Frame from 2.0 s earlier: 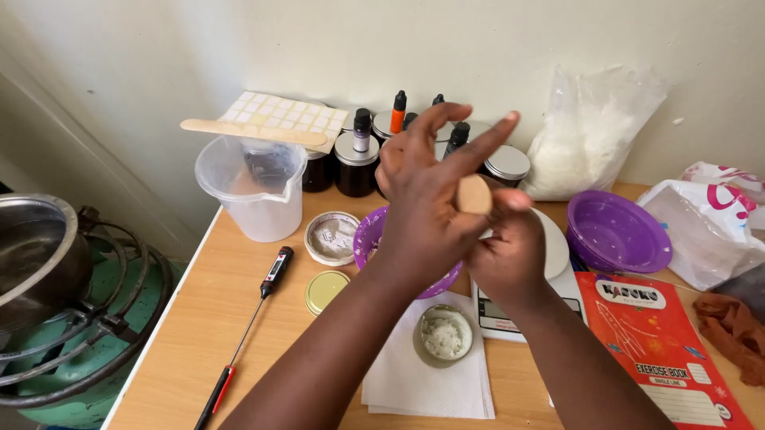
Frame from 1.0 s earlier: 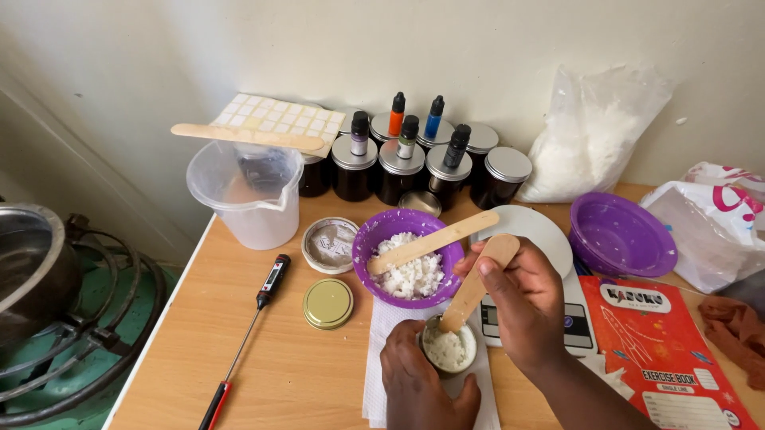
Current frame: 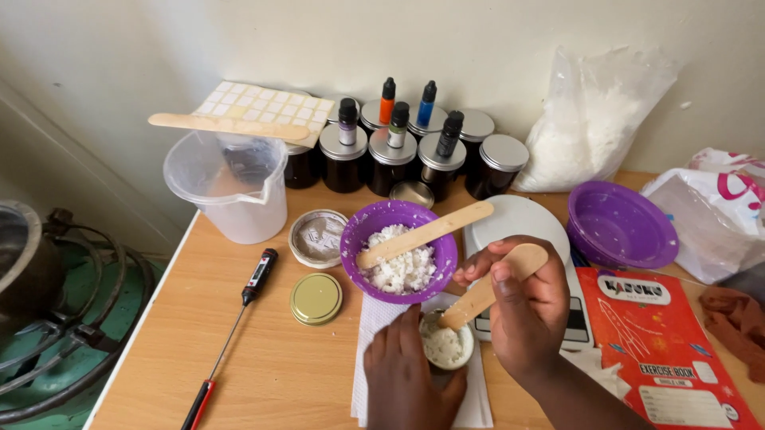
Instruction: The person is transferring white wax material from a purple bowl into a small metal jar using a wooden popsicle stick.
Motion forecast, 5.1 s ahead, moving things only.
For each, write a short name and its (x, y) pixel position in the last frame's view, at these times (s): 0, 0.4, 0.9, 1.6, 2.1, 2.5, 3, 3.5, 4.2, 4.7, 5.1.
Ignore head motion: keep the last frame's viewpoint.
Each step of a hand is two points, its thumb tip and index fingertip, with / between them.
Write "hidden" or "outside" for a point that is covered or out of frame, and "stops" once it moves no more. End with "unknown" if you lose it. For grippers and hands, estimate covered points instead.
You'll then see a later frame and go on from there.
wooden popsicle stick: (490, 287) (496, 292) (497, 291) (505, 313) (471, 365) (481, 355) (471, 353) (483, 359) (490, 346) (484, 320) (496, 342)
left hand: (464, 367)/(415, 306) (466, 373)/(426, 305) (467, 374)/(426, 303) (463, 378)/(432, 307) (455, 371)/(433, 316) stops
right hand: (503, 270)/(495, 252) (530, 263)/(500, 267) (542, 250)/(506, 246) (596, 306)/(527, 326) (469, 405)/(481, 408) (530, 404)/(497, 395) (483, 405)/(476, 396) (509, 396)/(477, 382) (519, 358)/(490, 369) (530, 304)/(503, 337) (526, 357)/(497, 363)

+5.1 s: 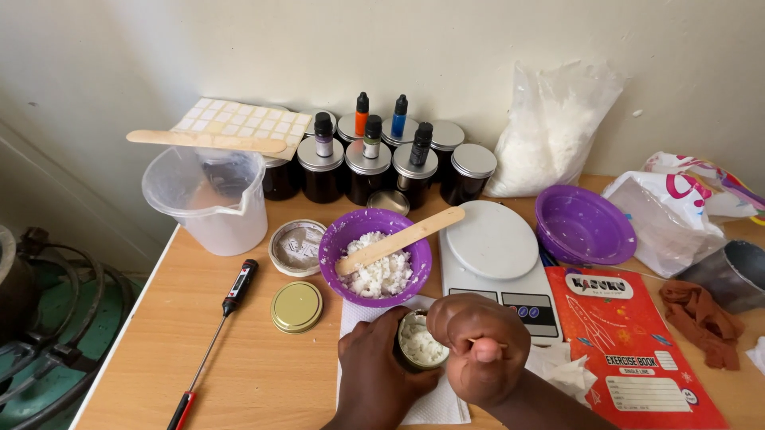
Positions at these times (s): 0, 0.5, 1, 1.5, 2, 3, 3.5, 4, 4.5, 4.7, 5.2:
wooden popsicle stick: (460, 332) (457, 335) (455, 329) (456, 323) (451, 296) (470, 307) (465, 344) (452, 329) (455, 303) (468, 301) (474, 324)
left hand: (438, 368)/(415, 316) (438, 370)/(419, 319) (437, 369)/(419, 322) (439, 367)/(414, 317) (438, 373)/(412, 316) (433, 377)/(408, 307) (443, 370)/(423, 317) (434, 370)/(422, 325) (451, 395)/(404, 312) (430, 373)/(410, 311) (438, 378)/(417, 316)
right hand: (483, 342)/(464, 353) (483, 344)/(465, 351) (483, 330)/(466, 345) (478, 318)/(463, 336) (503, 264)/(475, 297) (532, 288)/(494, 324) (475, 360)/(460, 363) (474, 326)/(457, 343) (516, 272)/(483, 312) (531, 273)/(493, 310) (517, 324)/(485, 344)

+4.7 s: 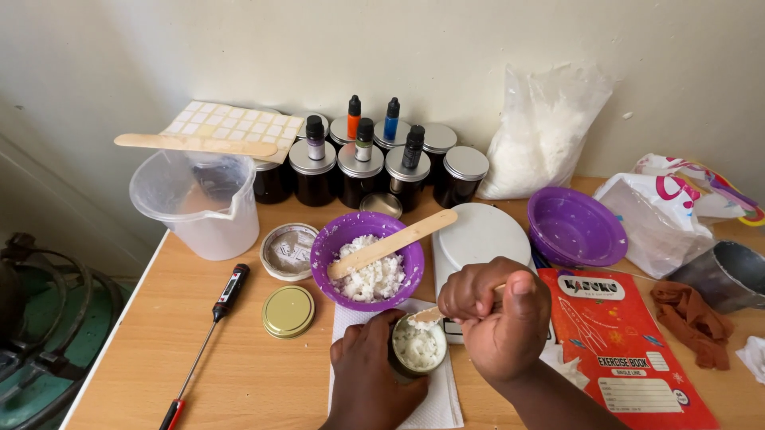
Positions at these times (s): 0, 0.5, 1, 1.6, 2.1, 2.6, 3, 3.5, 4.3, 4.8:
wooden popsicle stick: (458, 305) (463, 328) (457, 326) (459, 317) (456, 321) (442, 318) (452, 312) (448, 358) (451, 295) (443, 307)
right hand: (520, 277)/(483, 313) (505, 328)/(475, 348) (496, 325)/(469, 348) (507, 311)/(477, 336) (506, 320)/(475, 342) (470, 309)/(455, 332) (499, 289)/(475, 327) (478, 404)/(452, 393) (519, 247)/(484, 289) (492, 269)/(462, 308)

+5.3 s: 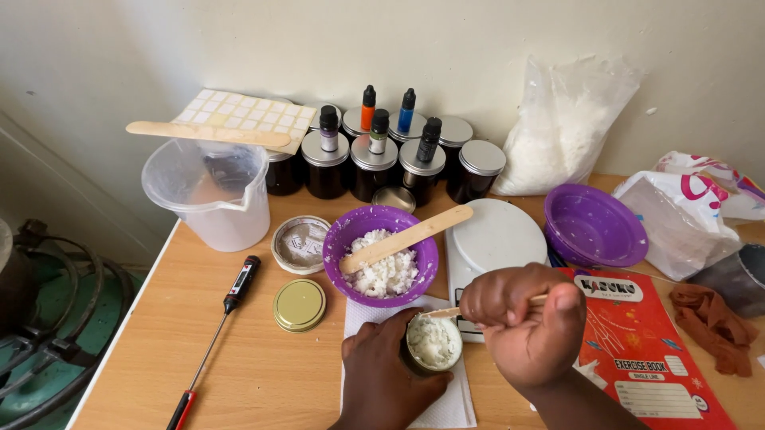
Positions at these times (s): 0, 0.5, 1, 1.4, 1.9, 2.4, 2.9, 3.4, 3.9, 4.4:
wooden popsicle stick: (484, 307) (483, 341) (484, 320) (480, 320) (482, 314) (480, 318) (455, 311) (483, 303) (490, 310) (480, 336)
right hand: (564, 287)/(515, 320) (533, 363)/(495, 365) (547, 324)/(506, 340) (541, 322)/(504, 339) (546, 312)/(504, 334) (536, 321)/(495, 339) (484, 292)/(469, 327) (553, 273)/(511, 314) (557, 287)/(514, 324) (524, 344)/(486, 356)

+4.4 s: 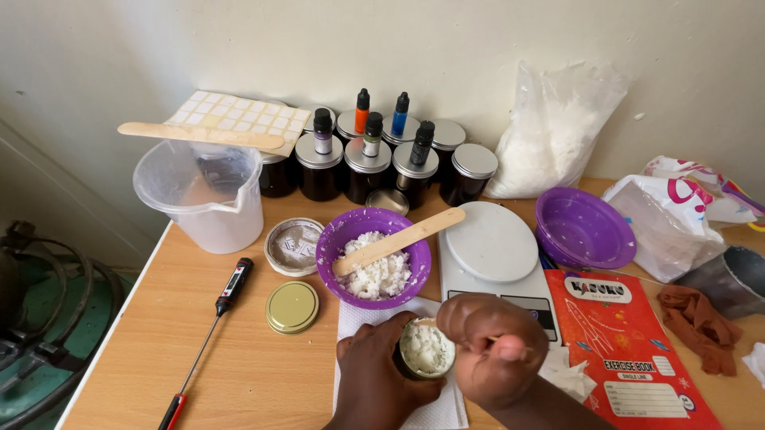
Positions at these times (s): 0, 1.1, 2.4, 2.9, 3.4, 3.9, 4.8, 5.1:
wooden popsicle stick: (472, 336) (466, 306) (457, 307) (458, 308) (473, 314) (468, 320) (466, 336) (483, 311)
left hand: (439, 383)/(421, 320) (429, 382)/(410, 319) (439, 380)/(419, 316) (436, 382)/(405, 310) (440, 385)/(415, 317) (442, 384)/(424, 312) (461, 383)/(421, 312) (434, 378)/(399, 309)
right hand: (514, 343)/(478, 355) (535, 267)/(490, 309) (498, 289)/(470, 318) (515, 271)/(477, 309) (529, 291)/(489, 325) (525, 306)/(484, 334) (507, 344)/(478, 365) (548, 290)/(499, 324)

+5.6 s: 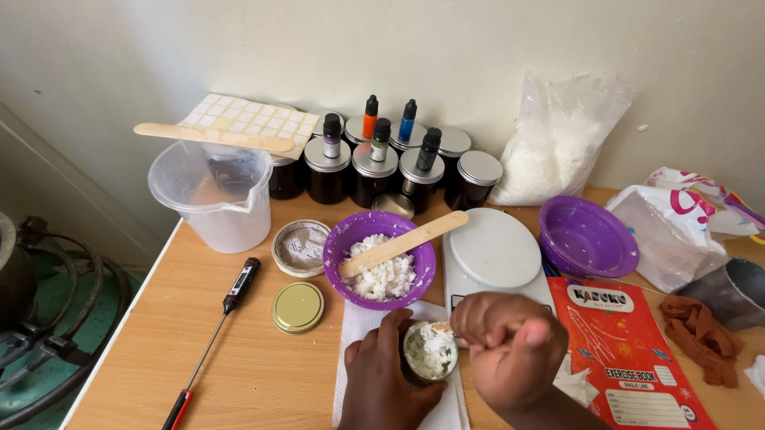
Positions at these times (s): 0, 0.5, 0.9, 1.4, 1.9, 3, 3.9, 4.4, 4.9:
wooden popsicle stick: (478, 331) (457, 347) (459, 310) (476, 311) (460, 374) (472, 325) (468, 375) (458, 343) (495, 295)
left hand: (443, 384)/(409, 314) (438, 382)/(422, 321) (443, 385)/(417, 314) (446, 390)/(404, 319) (438, 385)/(417, 321) (443, 383)/(411, 313) (444, 374)/(432, 326) (436, 381)/(421, 322) (451, 381)/(428, 323)
right hand: (538, 327)/(494, 346) (478, 357)/(460, 362) (505, 277)/(471, 306) (540, 286)/(497, 320) (450, 425)/(446, 398) (526, 318)/(485, 342) (484, 427)/(454, 384) (481, 350)/(459, 358) (521, 265)/(500, 292)

